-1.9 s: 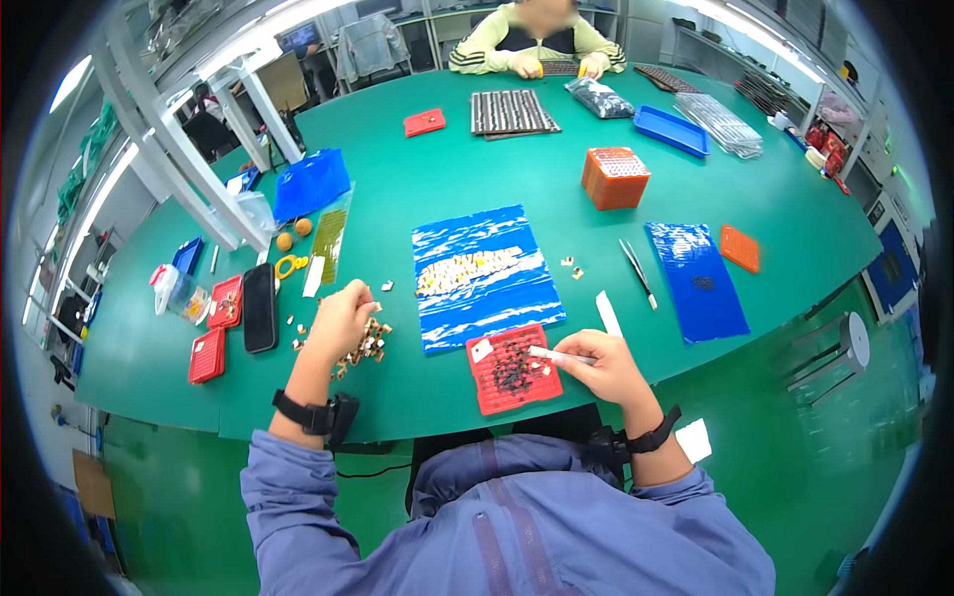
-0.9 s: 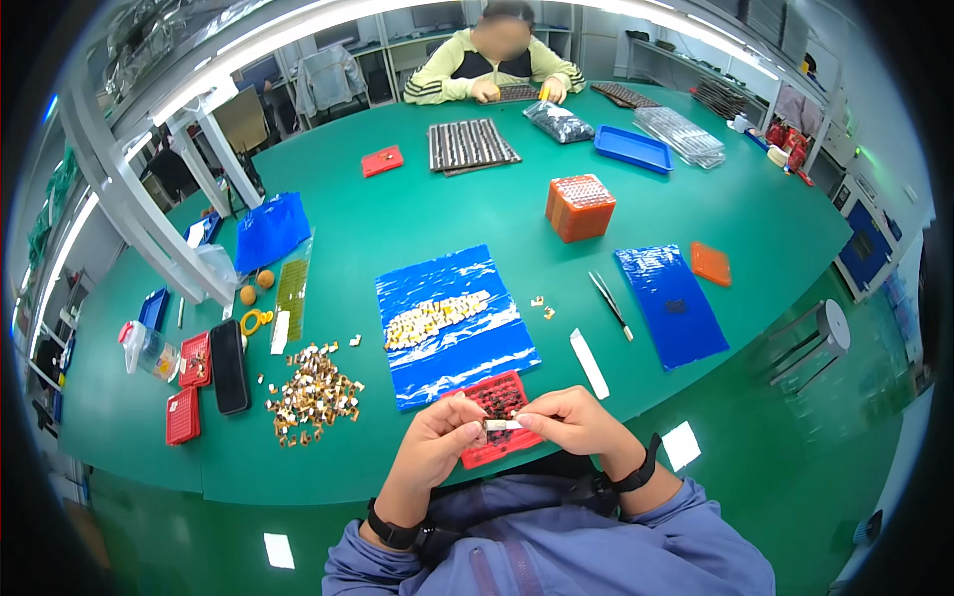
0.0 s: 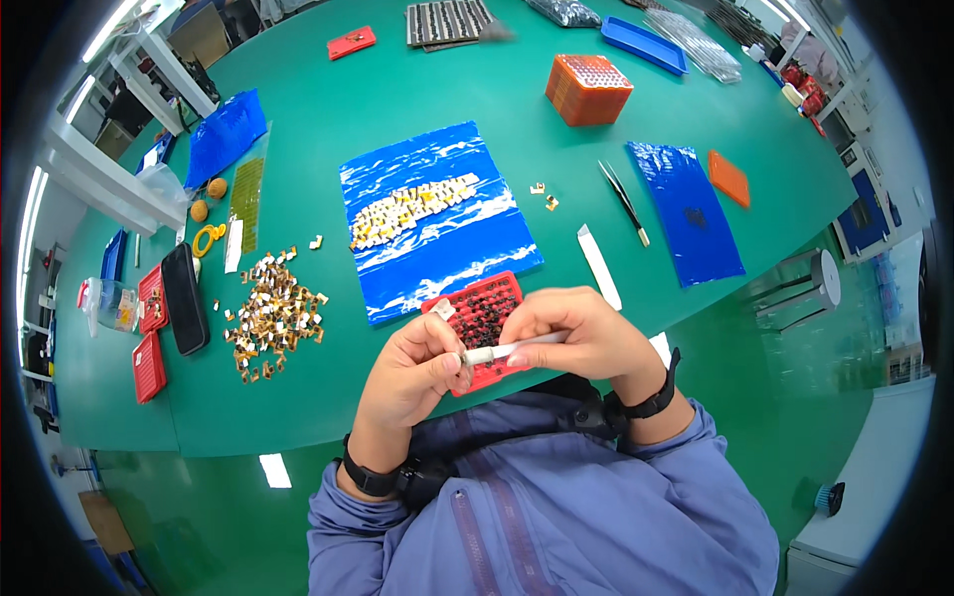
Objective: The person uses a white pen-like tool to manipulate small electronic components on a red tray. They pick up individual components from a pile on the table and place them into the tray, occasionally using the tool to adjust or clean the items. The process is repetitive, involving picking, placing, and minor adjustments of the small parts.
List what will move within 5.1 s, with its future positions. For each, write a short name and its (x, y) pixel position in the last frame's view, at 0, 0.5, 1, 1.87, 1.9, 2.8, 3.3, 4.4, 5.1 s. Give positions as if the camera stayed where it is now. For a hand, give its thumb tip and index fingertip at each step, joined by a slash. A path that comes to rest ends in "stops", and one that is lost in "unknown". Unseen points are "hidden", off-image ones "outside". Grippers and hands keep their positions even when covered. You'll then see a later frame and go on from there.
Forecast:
white pen-like tool: (514, 349) (515, 350) (514, 350) (540, 316) (541, 317) (543, 331) (546, 331) (541, 323) (533, 344)
small gold-and-white flex component: (462, 359) (469, 359) (468, 356) (452, 337) (449, 339) (413, 220) hidden hidden hidden
small gold-and-white flex component: hidden hidden hidden hidden hidden hidden hidden (302, 284) (458, 337)
left hand: (453, 356)/(448, 354) (460, 357)/(453, 352) (460, 355)/(456, 352) (440, 334)/(441, 329) (437, 336)/(439, 329) (414, 222)/(403, 219) (319, 263)/(308, 258) (303, 286)/(291, 285) (457, 350)/(462, 331)
right hand: (514, 346)/(511, 345) (519, 343)/(516, 341) (518, 348)/(515, 344) (544, 321)/(542, 316) (544, 322)/(543, 317) (544, 334)/(542, 327) (548, 331)/(546, 324) (546, 325)/(544, 316) (538, 347)/(527, 342)

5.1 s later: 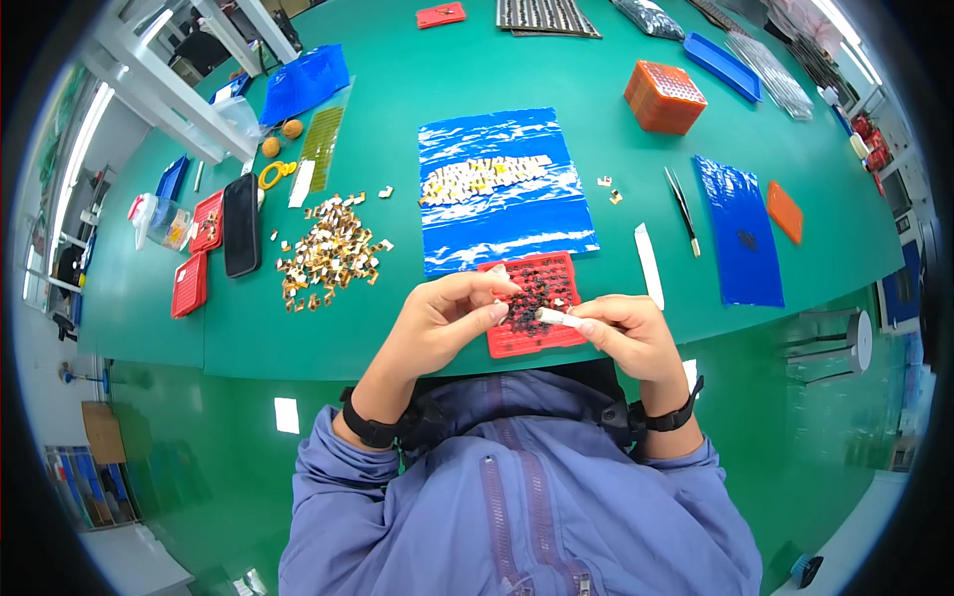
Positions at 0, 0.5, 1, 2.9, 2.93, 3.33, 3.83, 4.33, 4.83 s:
white pen-like tool: (575, 322) (543, 326) (558, 324) (581, 304) stops
small gold-and-white flex component: (507, 299) (504, 324) (513, 321) (486, 308) (485, 302) (494, 181) (493, 185) hidden hidden
left hand: (503, 312)/(512, 295) (493, 312)/(499, 306) (504, 314)/(500, 313) (479, 299)/(476, 296) (480, 290)/(477, 286) (490, 186)/(479, 184) (489, 187)/(478, 182) (385, 220)/(376, 208) (379, 245)/(374, 242)
right hand: (580, 325)/(570, 319) (553, 322)/(544, 324) (560, 323)/(558, 324) (576, 312)/(579, 301) stops

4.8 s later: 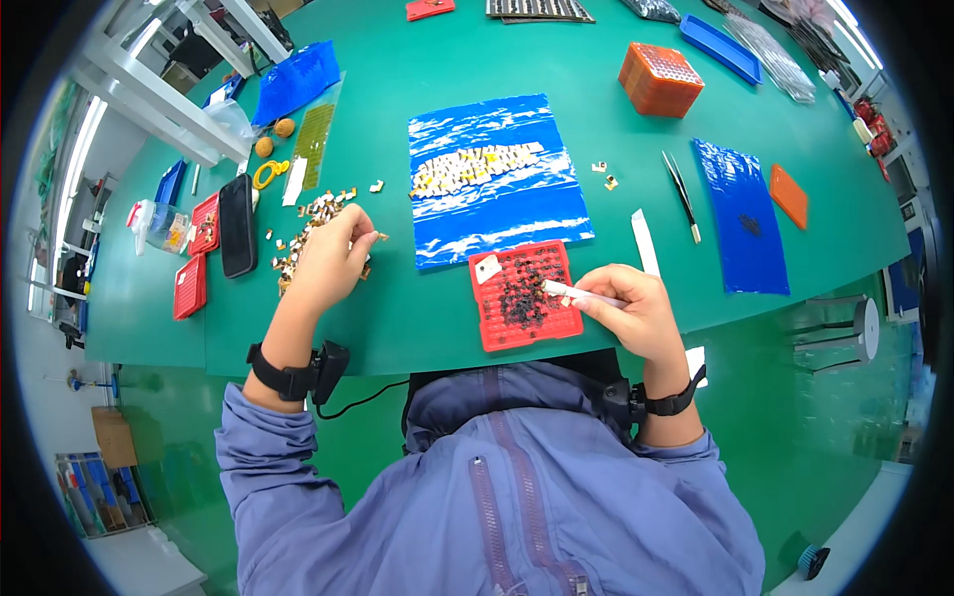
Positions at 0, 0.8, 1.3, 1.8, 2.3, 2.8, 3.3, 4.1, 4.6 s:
white pen-like tool: (583, 295) (542, 311) (544, 321) (547, 317) (546, 314) (549, 313) (569, 295) (572, 293) (576, 292)
small gold-and-white flex component: (382, 235) (497, 304) (497, 319) (501, 312) (500, 308) (504, 306) (501, 291) (493, 171) hidden
left hand: (371, 239)/(365, 236) (477, 291)/(495, 291) (490, 307)/(487, 311) (487, 298)/(490, 304) (488, 296)/(493, 301) (491, 294)/(495, 298) (493, 287)/(493, 291) (489, 174)/(483, 171) (477, 166)/(468, 150)
right hand: (579, 301)/(581, 291) (550, 307)/(540, 310) (550, 325)/(550, 322) (556, 316)/(551, 313) (554, 312)/(549, 308) (554, 308)/(549, 310) (566, 303)/(569, 289) stops

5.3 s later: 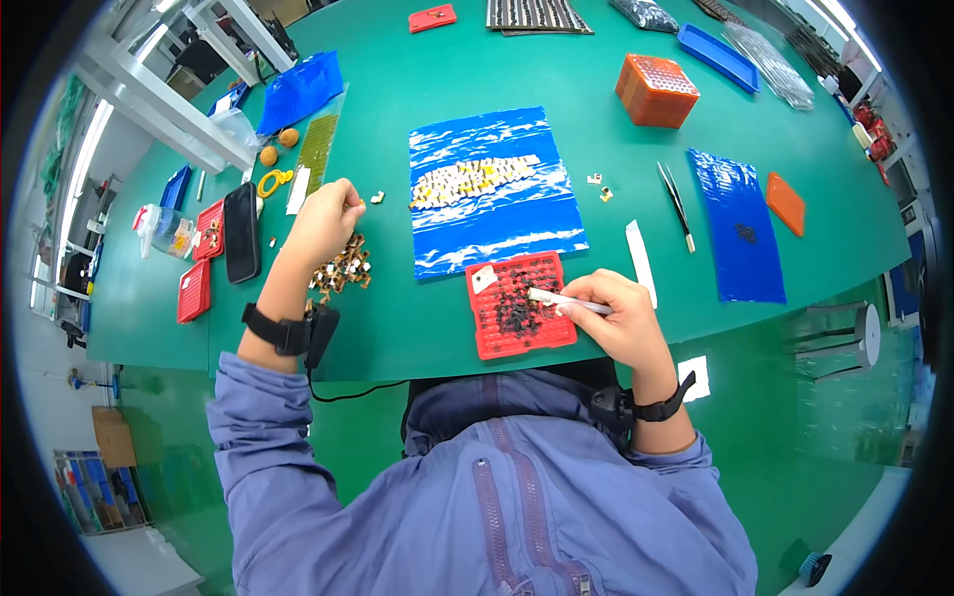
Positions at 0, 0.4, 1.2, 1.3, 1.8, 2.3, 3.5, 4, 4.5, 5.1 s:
white pen-like tool: (569, 302) (569, 309) (535, 334) (531, 336) (538, 334) (541, 333) (563, 308) stops
small gold-and-white flex component: (362, 206) (427, 278) (483, 337) (483, 335) (492, 332) (496, 331) (490, 311) (481, 183) (491, 179) (496, 180)
left hand: (358, 209)/(350, 206) (429, 292)/(430, 272) (475, 329)/(473, 328) (476, 326)/(473, 328) (483, 322)/(483, 324) (486, 320)/(488, 323) (486, 306)/(484, 308) (476, 186)/(468, 187) (492, 182)/(482, 177) (495, 186)/(483, 179)
right hand: (567, 307)/(568, 297) (563, 318)/(562, 307) (533, 341)/(534, 330) (536, 342)/(536, 332) (545, 330)/(539, 324) (547, 336)/(543, 329) (558, 312)/(561, 307) stops

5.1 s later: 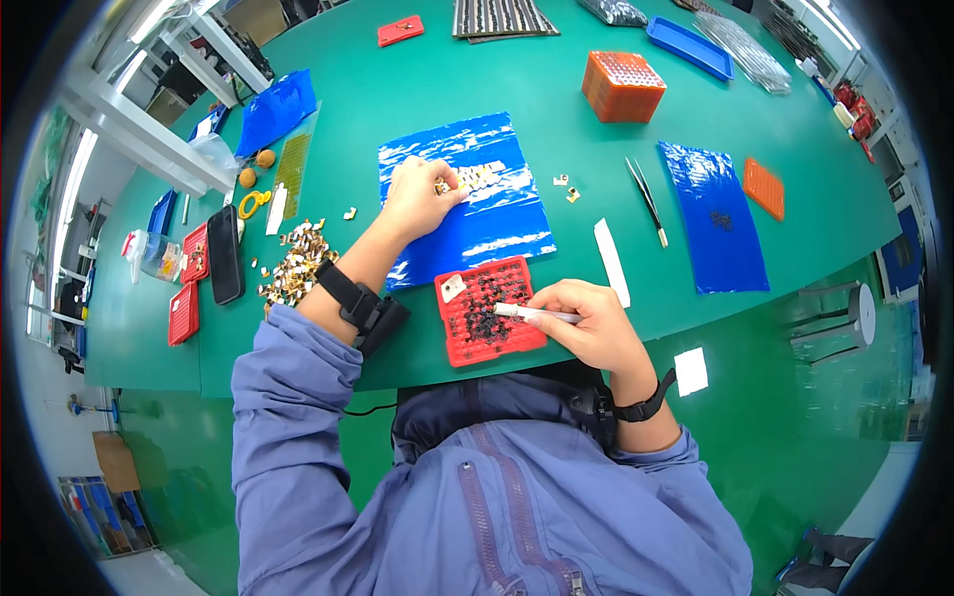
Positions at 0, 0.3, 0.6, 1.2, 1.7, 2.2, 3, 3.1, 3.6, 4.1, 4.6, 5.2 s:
white pen-like tool: (537, 313) (540, 313) (540, 314) (541, 311) (542, 312) (541, 314) (527, 328) (523, 330) (509, 343) (521, 341) (525, 340) (513, 337)
small gold-and-white flex component: hidden hidden hidden hidden (319, 224) (342, 265) (405, 324) (415, 324) (464, 340) (473, 340) (475, 344) (468, 335)
left hand: (463, 196)/(451, 190) (428, 176)/(419, 167) (322, 231)/(314, 225) (329, 249)/(322, 245) (312, 230)/(309, 232) (335, 268)/(332, 271) (400, 317)/(404, 309) (409, 320)/(414, 311) (451, 330)/(453, 327) (459, 331)/(459, 329) (464, 334)/(464, 333) (459, 323)/(459, 323)
right hand: (533, 319)/(537, 311) (536, 319)/(537, 309) (536, 320)/(536, 309) (538, 316)/(539, 307) (539, 316)/(539, 307) (538, 320)/(539, 310) (522, 337)/(521, 325) (518, 340)/(517, 328) (514, 342)/(507, 339) (524, 345)/(517, 338) (521, 350)/(514, 337) (517, 338)/(513, 335)

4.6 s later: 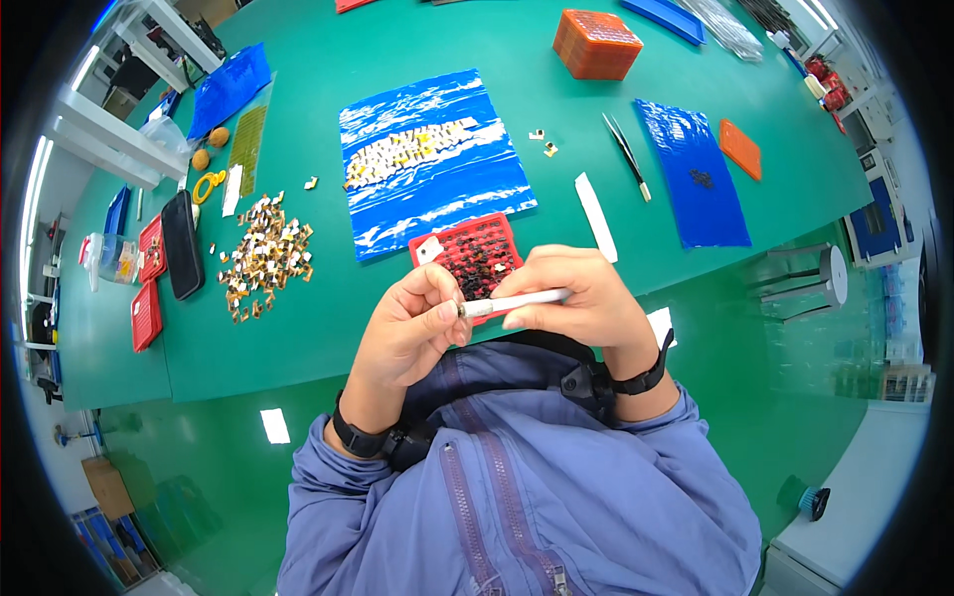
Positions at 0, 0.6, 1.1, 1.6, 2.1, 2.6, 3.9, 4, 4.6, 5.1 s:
white pen-like tool: (516, 301) (501, 299) (503, 293) (509, 289) (530, 266) (532, 265) (530, 276) (533, 274) (536, 267) (542, 261)
small gold-and-white flex component: (461, 310) (451, 300) (452, 293) (460, 287) (470, 266) (401, 276) (436, 151) hidden hidden hidden
small gold-and-white flex component: hidden hidden hidden hidden hidden hidden hidden hidden (310, 230) (355, 255)
left hand: (448, 300)/(447, 298) (441, 288)/(440, 289) (440, 285)/(443, 285) (448, 278)/(451, 278) (462, 260)/(458, 264) (391, 266)/(398, 268) (432, 155)/(425, 146) (420, 141)/(411, 126) (303, 233)/(295, 230) (341, 266)/(340, 264)
right hand: (512, 312)/(503, 298) (506, 300)/(501, 297) (506, 291)/(498, 291) (511, 281)/(497, 281) (524, 278)/(519, 260) (527, 273)/(525, 259) (525, 287)/(521, 269) (530, 283)/(526, 266) (530, 276)/(527, 262) (529, 272)/(521, 260)

